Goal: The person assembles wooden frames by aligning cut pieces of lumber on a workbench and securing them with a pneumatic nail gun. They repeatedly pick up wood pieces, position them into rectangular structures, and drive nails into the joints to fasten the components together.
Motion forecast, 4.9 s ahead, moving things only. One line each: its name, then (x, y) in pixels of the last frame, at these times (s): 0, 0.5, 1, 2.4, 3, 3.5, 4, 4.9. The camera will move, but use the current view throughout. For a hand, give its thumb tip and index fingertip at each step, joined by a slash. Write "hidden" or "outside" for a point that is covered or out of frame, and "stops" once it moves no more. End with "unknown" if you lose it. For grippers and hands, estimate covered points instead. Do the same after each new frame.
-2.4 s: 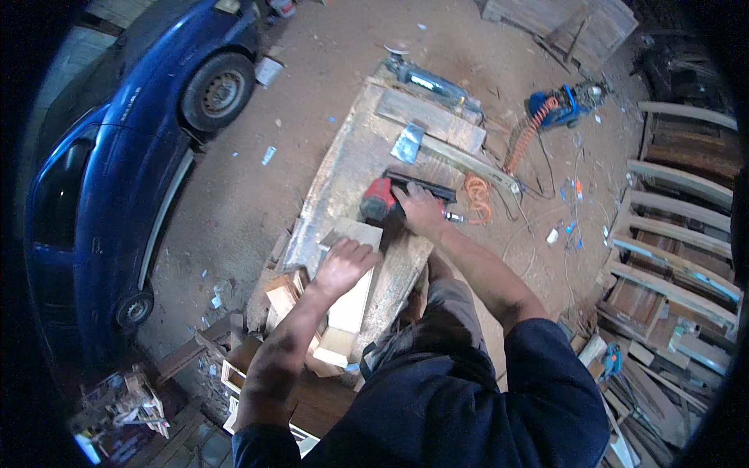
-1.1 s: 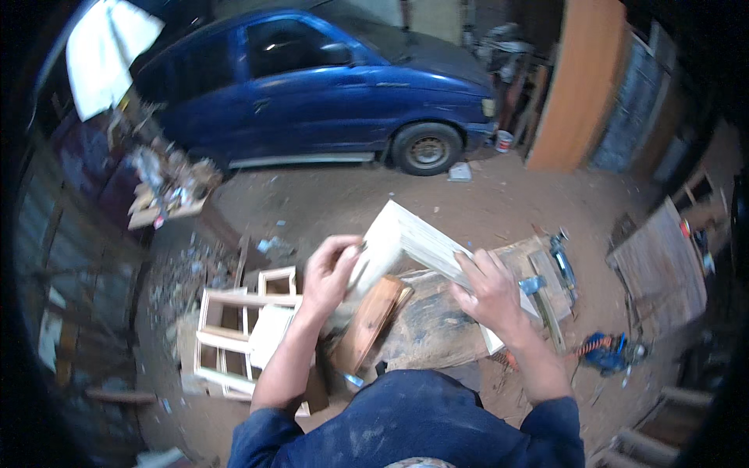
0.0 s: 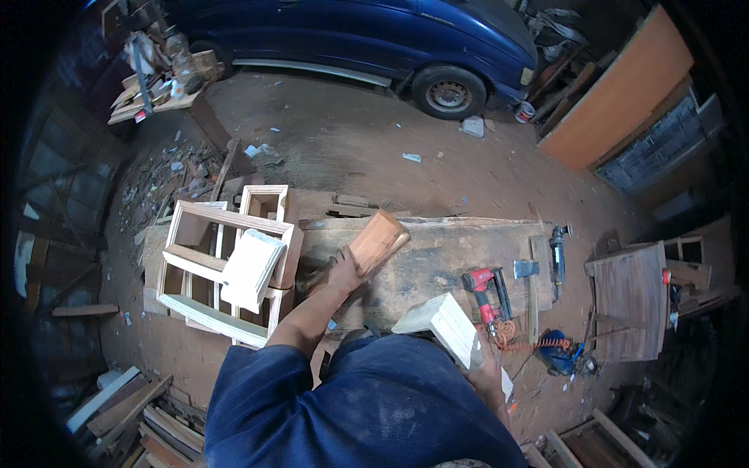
pale three-sided wooden frame: (459, 335) (479, 326) (487, 320) (541, 306) (498, 303) (421, 317) (409, 315) (411, 312)
reddish-brown wooden board: (364, 253) (365, 255) (398, 223) (379, 301) (388, 312) (367, 307) (360, 313) (386, 308)
left hand: (362, 275)/(343, 245) (373, 274)/(361, 247) (394, 250)/(397, 218) (386, 283)/(377, 299) (406, 303)/(395, 322) (355, 316)/(345, 310) (348, 322)/(356, 325) (349, 305)/(362, 309)
right hand: (454, 370)/(481, 334) (468, 364)/(498, 332) (472, 348)/(505, 319) (538, 331)/(548, 292) (508, 343)/(522, 296) (438, 342)/(440, 298) (415, 335)/(414, 300) (436, 316)/(452, 296)

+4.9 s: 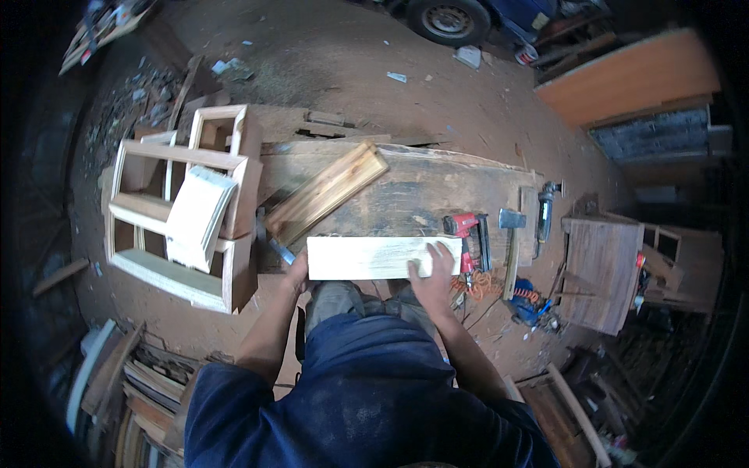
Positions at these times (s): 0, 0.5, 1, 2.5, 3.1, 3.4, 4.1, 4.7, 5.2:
pale three-sided wooden frame: (383, 257) (374, 269) (375, 273) (384, 277) (380, 269) (391, 265) (399, 271) stops
reddish-brown wooden board: (355, 246) (374, 243) (378, 245) (382, 248) (382, 248) (382, 248) (409, 245) (410, 247) hidden
left hand: (313, 242)/(328, 246) (302, 237)/(320, 247) (300, 239)/(319, 251) (326, 219)/(321, 212) (449, 272)/(451, 266) (448, 270)/(450, 265) (438, 272)/(430, 240) stops
right hand: (411, 265)/(431, 244) (461, 269)/(447, 265) (443, 240)/(427, 250) (462, 253)/(451, 256) (429, 278)/(417, 284) (423, 275)/(413, 273) stops

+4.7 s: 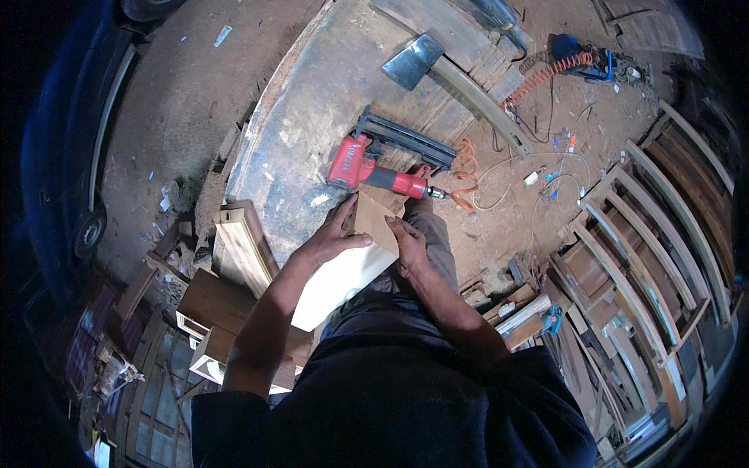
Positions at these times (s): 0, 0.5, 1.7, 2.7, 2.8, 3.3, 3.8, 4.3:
pale three-sided wooden frame: (345, 269) (345, 271) (336, 265) (354, 257) (353, 257) (363, 274) stops
reddish-brown wooden board: (348, 218) hidden (323, 256) hidden hidden hidden hidden hidden
red pneumatic nail gun: (384, 163) (384, 163) (384, 163) (448, 211) (452, 228) (423, 266) (406, 264) (423, 254)
left hand: (369, 241)/(355, 195) (372, 241)/(358, 195) (389, 241)/(389, 234) (385, 242)/(388, 236) (386, 243)/(388, 237) (379, 236)/(383, 230) (378, 231)/(380, 223) (381, 236)/(383, 230)
right hand: (390, 220)/(385, 218) (394, 219)/(386, 219) (394, 220)/(395, 219) (447, 220)/(447, 218) (452, 230)/(452, 232) (431, 258)/(424, 263) (415, 257)/(408, 261) (427, 251)/(421, 253)

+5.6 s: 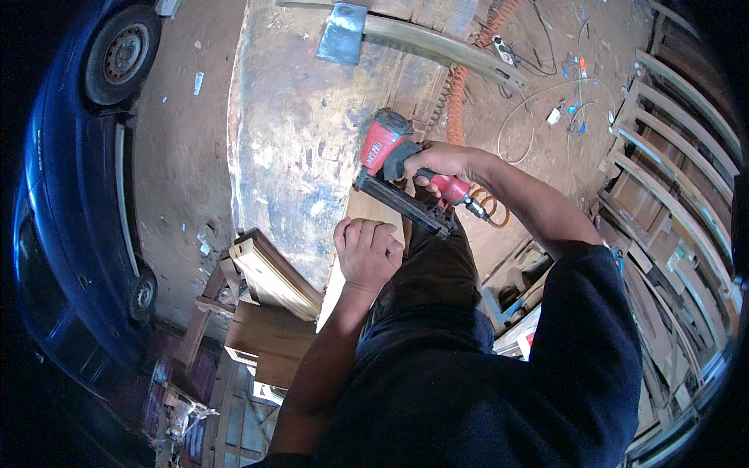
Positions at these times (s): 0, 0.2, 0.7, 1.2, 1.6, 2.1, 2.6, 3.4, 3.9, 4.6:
pale three-sided wooden frame: (355, 257) (354, 257) (355, 256) (356, 256) (356, 257) (355, 257) (356, 257) (356, 256) (355, 258) (331, 319)
red pneumatic nail gun: (407, 171) (407, 171) (413, 172) (421, 178) (423, 178) (433, 181) (431, 183) (443, 186) (450, 177) (508, 223)
left hand: (391, 236)/(390, 229) (389, 236)/(389, 228) (387, 235)/(389, 228) (387, 235)/(389, 228) (388, 235)/(389, 228) (388, 236)/(389, 228) (387, 235)/(388, 227) (387, 235)/(388, 227) (386, 234)/(386, 227) (368, 273)/(314, 247)
right hand: (407, 177)/(412, 181) (407, 176)/(413, 179) (416, 179)/(422, 183) (424, 184)/(428, 187) (425, 184)/(431, 186) (437, 188)/(440, 188) (437, 189)/(439, 190) (448, 192)/(447, 193) (455, 186)/(459, 191) (503, 228)/(505, 226)

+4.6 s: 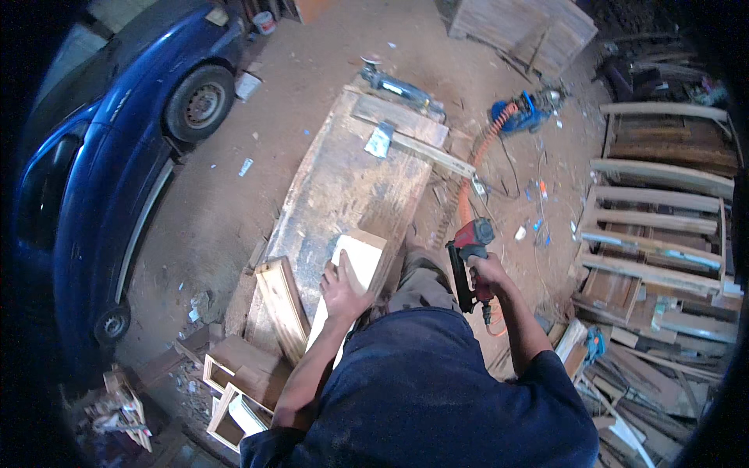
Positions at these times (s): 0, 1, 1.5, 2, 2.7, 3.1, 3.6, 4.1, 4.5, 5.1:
pale three-sided wooden frame: (343, 292) (342, 302) (347, 311) (333, 336) (332, 329) (335, 330) (338, 332) (341, 320) (345, 311) (352, 315)
reddish-brown wooden board: hidden (319, 291) (328, 300) (315, 322) (314, 310) (319, 314) (324, 318) (329, 322) (337, 317) (346, 313)
red pneumatic nail gun: (472, 260) (384, 195) stops
left hand: (370, 290)/(340, 251) (308, 332)/(322, 322) (324, 326)/(336, 312) (276, 393)/(266, 396) (295, 279)/(305, 283) (315, 275)/(326, 280) (311, 277)/(326, 284) (333, 285)/(332, 275) (346, 280)/(334, 262) (351, 286)/(337, 267)
right hand: (468, 262)/(470, 264) (363, 228)/(366, 227) (354, 236)/(357, 246) (349, 260)/(354, 273) (361, 273)/(362, 280) (350, 287)/(348, 291) (356, 287)/(353, 296) (348, 295)/(355, 288) (352, 286)/(365, 275) (353, 289)/(368, 272)

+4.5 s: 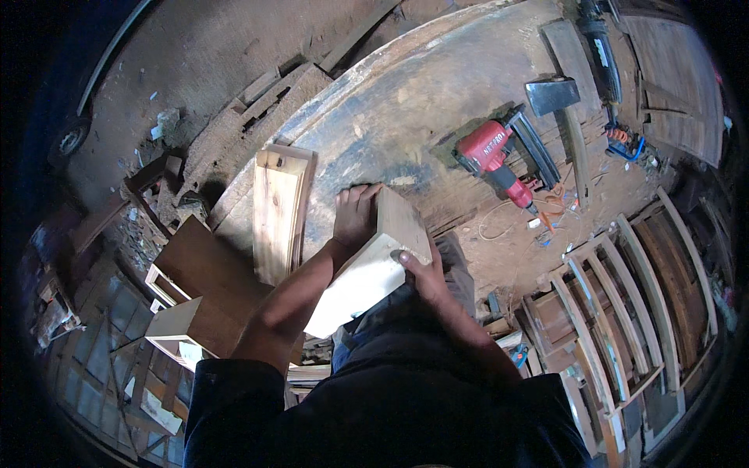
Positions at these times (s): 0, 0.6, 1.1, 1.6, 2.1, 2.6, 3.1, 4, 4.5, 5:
pale three-sided wooden frame: (366, 267) (372, 273) (372, 274) (355, 271) (358, 270) (353, 285) (351, 288) (350, 278) (358, 277) (359, 278)
reddish-brown wooden board: (346, 256) (360, 256) (356, 257) (330, 253) (330, 253) (340, 251) (339, 253) (325, 273) (332, 271) (333, 275)
red pneumatic nail gun: (507, 158) (507, 158) (507, 158) (507, 158) (507, 158) (507, 158) (507, 158) (505, 156) (483, 177) (439, 186)
left hand: (379, 212)/(378, 184) (381, 222)/(378, 191) (379, 215)/(378, 189) (391, 220)/(390, 219) (391, 218)/(388, 217) (404, 213)/(395, 214) (403, 209)/(393, 211) (384, 213)/(380, 211) stops
right hand: (399, 255)/(411, 226) (400, 262)/(417, 227) (403, 258)/(415, 225) (402, 253)/(413, 224) (427, 222)/(413, 220) (388, 173)/(387, 185) (390, 163)/(389, 177) (484, 187)/(507, 148) (481, 174)/(478, 171) (436, 179)/(442, 181)

